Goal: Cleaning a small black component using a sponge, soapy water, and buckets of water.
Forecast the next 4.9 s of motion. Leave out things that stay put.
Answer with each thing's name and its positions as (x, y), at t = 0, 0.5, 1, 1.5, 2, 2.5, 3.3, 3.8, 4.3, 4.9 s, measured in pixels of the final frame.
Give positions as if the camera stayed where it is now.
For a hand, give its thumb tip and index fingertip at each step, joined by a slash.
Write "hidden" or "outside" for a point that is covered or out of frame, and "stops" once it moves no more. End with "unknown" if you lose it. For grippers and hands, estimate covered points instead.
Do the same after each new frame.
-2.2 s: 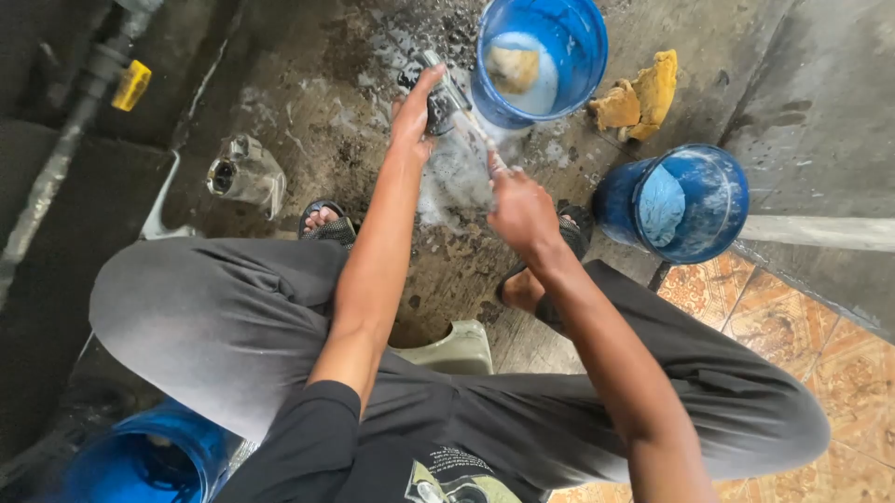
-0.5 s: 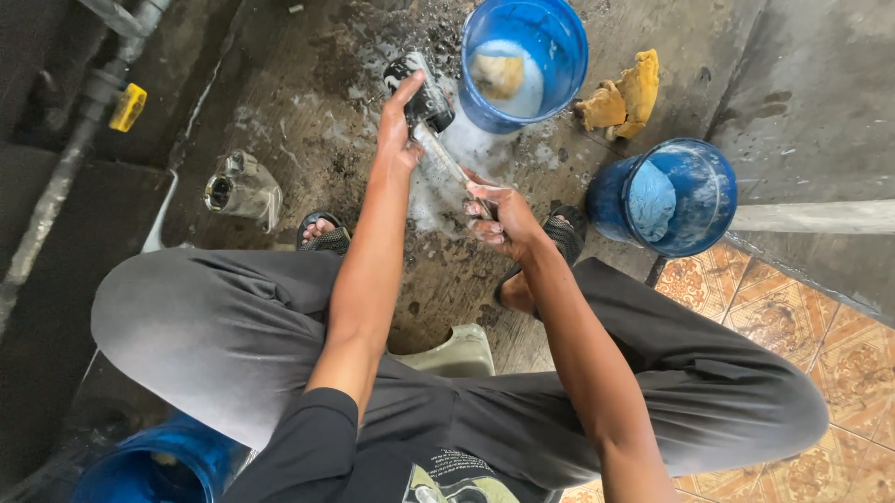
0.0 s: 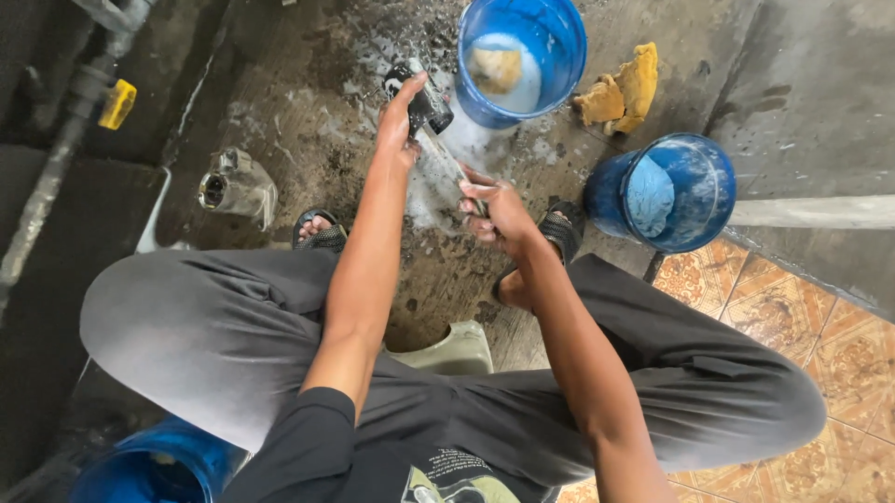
black cylindrical component: (420, 99) (418, 94) (404, 72) (414, 95) (413, 101) (415, 108) (416, 95) (419, 93) (426, 106) (431, 97)
metal knife: (449, 166) (446, 157) (441, 150) (444, 161) (456, 165) (455, 151) (441, 155) (445, 156) (463, 156) (472, 141)
left hand: (425, 76)/(429, 84) (422, 67)/(409, 82) (376, 46)/(411, 47) (419, 65)/(436, 79) (423, 76)/(372, 108) (423, 78)/(381, 109) (396, 65)/(423, 76) (417, 60)/(421, 65) (434, 73)/(384, 106) (437, 69)/(393, 91)
right hand: (463, 188)/(457, 163) (461, 186)/(458, 153) (463, 178)/(458, 147) (463, 191)/(459, 165) (470, 205)/(464, 187) (482, 210)/(473, 162) (463, 179)/(451, 156) (461, 190)/(459, 154) (477, 204)/(472, 149) (494, 202)/(487, 134)

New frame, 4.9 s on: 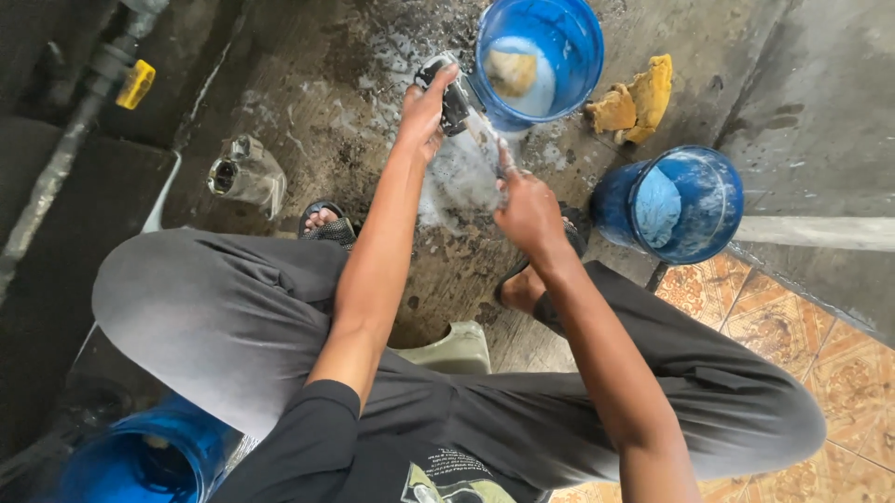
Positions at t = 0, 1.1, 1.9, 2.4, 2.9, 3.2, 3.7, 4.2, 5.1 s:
black cylindrical component: (449, 95) (443, 83) (436, 95) (434, 99) (437, 63) (446, 61) (444, 54) (455, 57) (428, 63)
metal knife: (488, 141) (485, 136) (485, 157) (476, 136) (480, 167) (466, 184) stops
left hand: (457, 66)/(410, 86) (438, 60)/(418, 88) (451, 66)/(397, 93) (445, 61)/(389, 96) (413, 15)/(424, 62) (435, 17)/(412, 49) (431, 20)/(420, 24) (420, 32)/(428, 28) (403, 15)/(419, 18)
right hand: (505, 203)/(503, 135) (500, 202)/(497, 188) (496, 199)/(489, 139) (499, 204)/(501, 181) (497, 181)/(502, 123) (506, 142)/(485, 80) (499, 140)/(485, 85) (498, 162)/(478, 93) (539, 63)/(546, 58)

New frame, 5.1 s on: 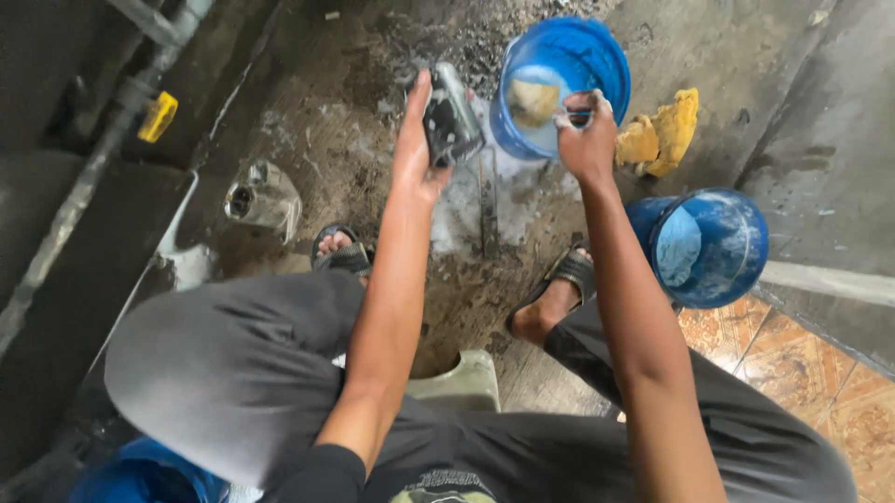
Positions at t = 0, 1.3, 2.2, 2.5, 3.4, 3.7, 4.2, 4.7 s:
black cylindrical component: (450, 119) (474, 158) (458, 186) (470, 194) (480, 187) (466, 191) (466, 198) (472, 208)
soapy pale yellow sponge: (533, 101) (578, 43) (480, 179) (487, 169) (519, 171) (480, 214) (496, 214) (518, 214)
left hand: (428, 77)/(443, 72) (454, 107)/(485, 135) (442, 138)/(460, 164) (467, 141)/(461, 166) (452, 162)/(473, 167) (474, 157)/(476, 137) (441, 168)/(471, 177) (440, 163)/(469, 189)
right hand: (561, 110)/(569, 106) (587, 57)/(585, 42) (479, 207)/(483, 170) (483, 190)/(478, 160) (497, 181)/(512, 152) (466, 222)/(479, 190) (467, 216)/(489, 190) (503, 199)/(514, 176)

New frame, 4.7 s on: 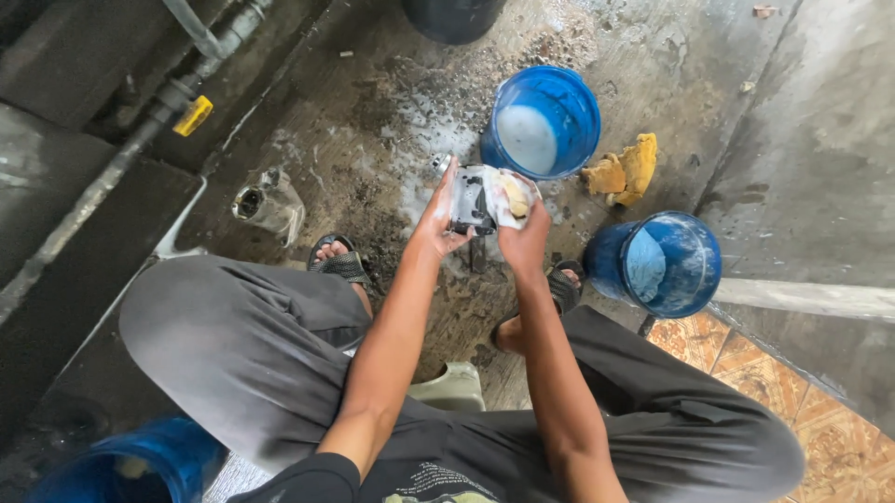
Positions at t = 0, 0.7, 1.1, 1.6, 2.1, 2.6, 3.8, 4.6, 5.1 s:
black cylindrical component: (473, 200) (471, 193) (477, 196) (481, 193) (493, 208) (468, 188) (460, 176) stops
soapy pale yellow sponge: (515, 198) (503, 213) (509, 205) (516, 211) (523, 186) (542, 218) (494, 196) (525, 195) (513, 203)
left hand: (449, 155)/(468, 188) (458, 159)/(473, 169) (475, 165)/(474, 174) (468, 154)/(482, 155) (489, 162)/(511, 180) (451, 158)/(465, 175) (466, 153)/(442, 182) stops
right hand: (502, 186)/(511, 169) (480, 213)/(481, 196) (489, 204)/(495, 185) (499, 204)/(500, 187) (506, 183)/(506, 171) (550, 202)/(545, 190) (489, 214)/(490, 190) (511, 206)/(514, 180) (518, 211)/(510, 174)

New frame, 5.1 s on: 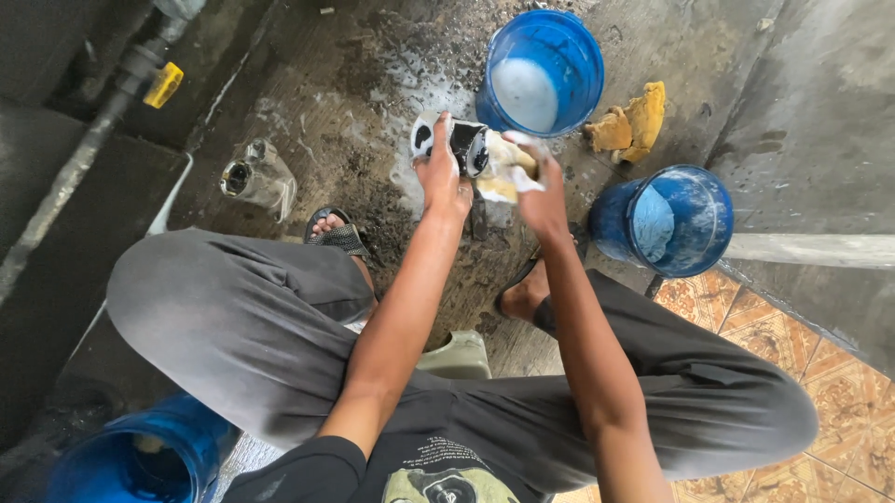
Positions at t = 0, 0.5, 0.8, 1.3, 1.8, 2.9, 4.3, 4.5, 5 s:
black cylindrical component: (452, 142) (462, 147) (459, 145) (461, 146) (463, 142) (462, 144) (473, 132) stops
soapy pale yellow sponge: (508, 166) (528, 168) (539, 171) (505, 163) (498, 173) (491, 180) (556, 194) stops
left hand: (449, 112)/(434, 147) (456, 118)/(438, 152) (453, 112)/(439, 144) (460, 118)/(444, 154) (474, 116)/(437, 154) (462, 144)/(453, 156) (438, 115)/(490, 97) (441, 113)/(492, 97) (449, 109)/(494, 99)
right hand: (513, 175)/(503, 134) (527, 170)/(544, 151) (528, 176)/(564, 150) (492, 174)/(502, 148) (498, 193)/(495, 165) (498, 164)/(493, 164) (548, 197)/(560, 189) (555, 198)/(564, 190) (554, 193)/(581, 182)

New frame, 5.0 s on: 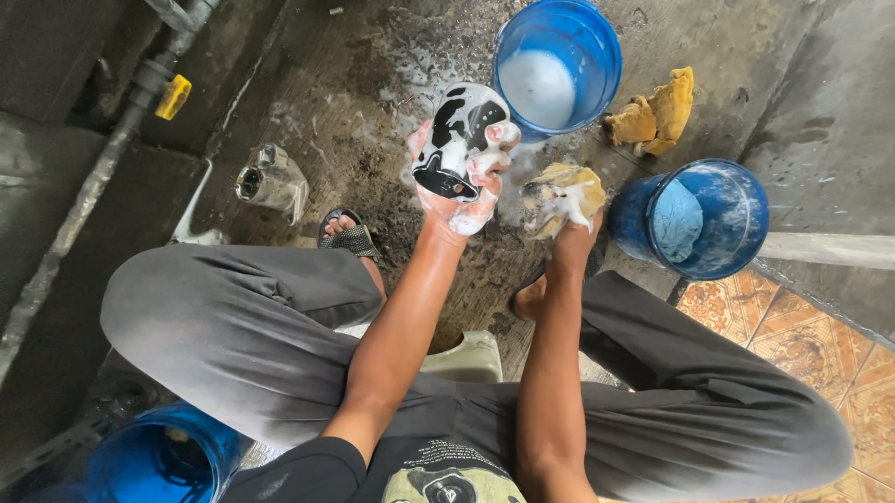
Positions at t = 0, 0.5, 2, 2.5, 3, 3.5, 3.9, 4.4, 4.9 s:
black cylindrical component: (461, 141) (475, 126) (464, 129) (476, 128) (467, 141) (484, 146) (524, 162) (492, 147) (465, 136)
soapy pale yellow sponge: (562, 197) (565, 187) (499, 166) (506, 184) (562, 168) (538, 181) (573, 151) (590, 147) (506, 173)
left hand: (440, 115)/(489, 101) (441, 102)/(484, 95) (486, 126)/(451, 124) (471, 137)/(458, 123) (436, 97)/(443, 111) (519, 174)/(483, 118) (546, 176)/(538, 130) (500, 135)/(501, 137) (481, 127)/(451, 145)
right hand: (563, 194)/(593, 182) (557, 181)/(579, 167) (497, 183)/(491, 161) (511, 172)/(498, 170) (563, 165)/(559, 153) (535, 178)/(538, 179) (563, 139)/(564, 128) (581, 138)/(604, 127) (486, 167)/(500, 164)

